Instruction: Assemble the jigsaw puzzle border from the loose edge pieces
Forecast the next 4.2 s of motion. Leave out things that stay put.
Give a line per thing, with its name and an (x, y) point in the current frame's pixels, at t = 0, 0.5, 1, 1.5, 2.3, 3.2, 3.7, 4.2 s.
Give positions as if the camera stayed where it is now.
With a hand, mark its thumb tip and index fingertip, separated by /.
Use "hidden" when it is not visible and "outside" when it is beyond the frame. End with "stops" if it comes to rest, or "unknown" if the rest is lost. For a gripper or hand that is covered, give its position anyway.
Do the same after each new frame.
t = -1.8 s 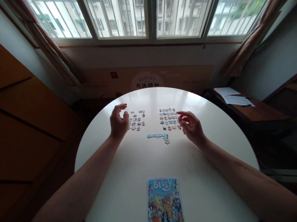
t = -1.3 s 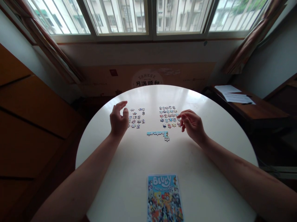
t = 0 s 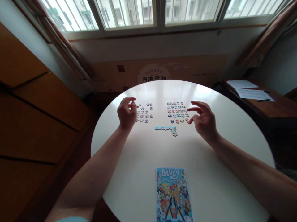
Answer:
dark blue jigsaw piece: (137, 120) (137, 120) (137, 120) (137, 120) (137, 120) (135, 121) (136, 121) (163, 137)
left hand: (132, 102)/(136, 100) (122, 97)/(118, 92) (124, 104)/(126, 97) (125, 102)/(125, 97) (125, 102)/(124, 97) (135, 122)/(133, 122) (135, 122)/(133, 123) (162, 139)/(164, 137)
right hand: (193, 116)/(189, 103) (188, 119)/(184, 108) (185, 121)/(180, 113) (190, 123)/(184, 112) (188, 123)/(187, 108) (197, 116)/(201, 114) (197, 115)/(202, 114) (195, 116)/(196, 116)

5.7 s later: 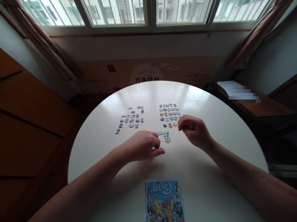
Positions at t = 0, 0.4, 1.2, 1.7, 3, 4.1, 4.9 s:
dark blue jigsaw piece: (162, 149) (162, 151) (164, 151) (163, 151) (123, 135) (124, 132) (124, 132)
left hand: (162, 153)/(154, 153) (157, 151)/(162, 152) (160, 151)/(161, 152) (159, 151)/(161, 152) (118, 134)/(121, 135) (121, 117)/(121, 119) (119, 116)/(123, 117)
right hand: (184, 128)/(180, 133) (181, 131)/(176, 138) (182, 131)/(176, 137) (181, 132)/(176, 138) (178, 133)/(175, 141) stops

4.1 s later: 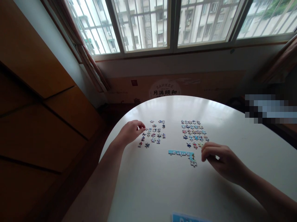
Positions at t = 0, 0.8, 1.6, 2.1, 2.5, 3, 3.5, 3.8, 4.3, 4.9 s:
pale multicolored jigsaw piece: (147, 129) (146, 128) (169, 131) (179, 137) (163, 125) (185, 144) (190, 150) (190, 151) stops
left hand: (145, 129)/(145, 130) (143, 127)/(145, 128) (169, 135)/(166, 134) (179, 141)/(175, 138) (165, 128)/(162, 124) (189, 146)/(180, 145) (198, 156)/(186, 155) (193, 155)/(188, 151) (190, 152)/(187, 153) (189, 153)/(188, 153)
right hand: (207, 155)/(206, 164) (207, 155)/(205, 164) (209, 155)/(200, 159) (202, 153)/(196, 154) (203, 153)/(197, 157) (196, 155)/(191, 152) (195, 155)/(194, 151) (196, 155)/(193, 153) (196, 156)/(194, 153) (196, 157)/(194, 155)

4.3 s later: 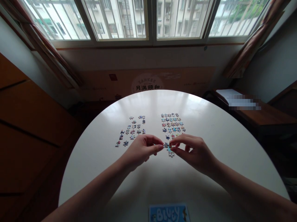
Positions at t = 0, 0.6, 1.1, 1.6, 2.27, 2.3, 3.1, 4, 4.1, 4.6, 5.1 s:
pale multicolored jigsaw piece: (167, 146) (167, 146) (170, 151) (172, 156) (170, 156) (167, 153) (122, 127) (123, 128) stops
left hand: (166, 147)/(164, 148) (165, 148)/(165, 148) (166, 153)/(167, 154) (167, 157)/(170, 158) (164, 154)/(166, 155) (162, 151)/(164, 153) (119, 127)/(119, 127) (121, 127)/(121, 128) (120, 127)/(121, 127) (136, 128)/(138, 128) (137, 126)/(137, 127)
right hand: (172, 149)/(170, 147) (171, 151)/(170, 149) (174, 154)/(172, 153) (177, 159)/(175, 157) (176, 158)/(172, 154) (176, 157)/(171, 152) (176, 152)/(170, 154) (177, 152)/(171, 154) (176, 152)/(171, 154) (176, 151)/(171, 152) (176, 147)/(171, 148)

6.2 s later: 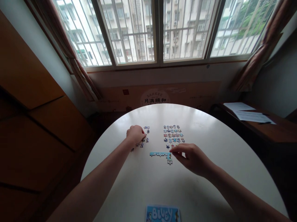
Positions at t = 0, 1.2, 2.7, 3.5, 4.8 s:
blue and white patterned jigsaw edge piece: (145, 136) (166, 160) (172, 164) stops
left hand: (144, 136)/(143, 136) (165, 160)/(166, 159) (167, 164)/(169, 166) (166, 163)/(172, 165) (167, 161)/(172, 165)
right hand: (174, 153)/(169, 154) (169, 163)/(167, 160) (180, 164)/(176, 167) (177, 166)/(174, 169) (177, 166)/(174, 167)

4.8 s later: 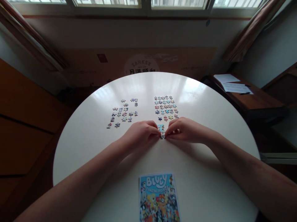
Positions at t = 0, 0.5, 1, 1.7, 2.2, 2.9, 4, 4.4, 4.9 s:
left hand: (157, 134)/(162, 137) (159, 133)/(163, 136) (157, 133)/(163, 135) (156, 134)/(157, 135) (159, 132)/(155, 135) (153, 119)/(143, 135) (106, 106)/(103, 116) (109, 116)/(103, 122) (109, 127)/(115, 125)
right hand: (168, 137)/(165, 139) (170, 134)/(166, 136) (171, 134)/(166, 137) (170, 131)/(166, 134) (165, 127)/(169, 133) (173, 117)/(176, 134) (179, 114)/(181, 131) stops

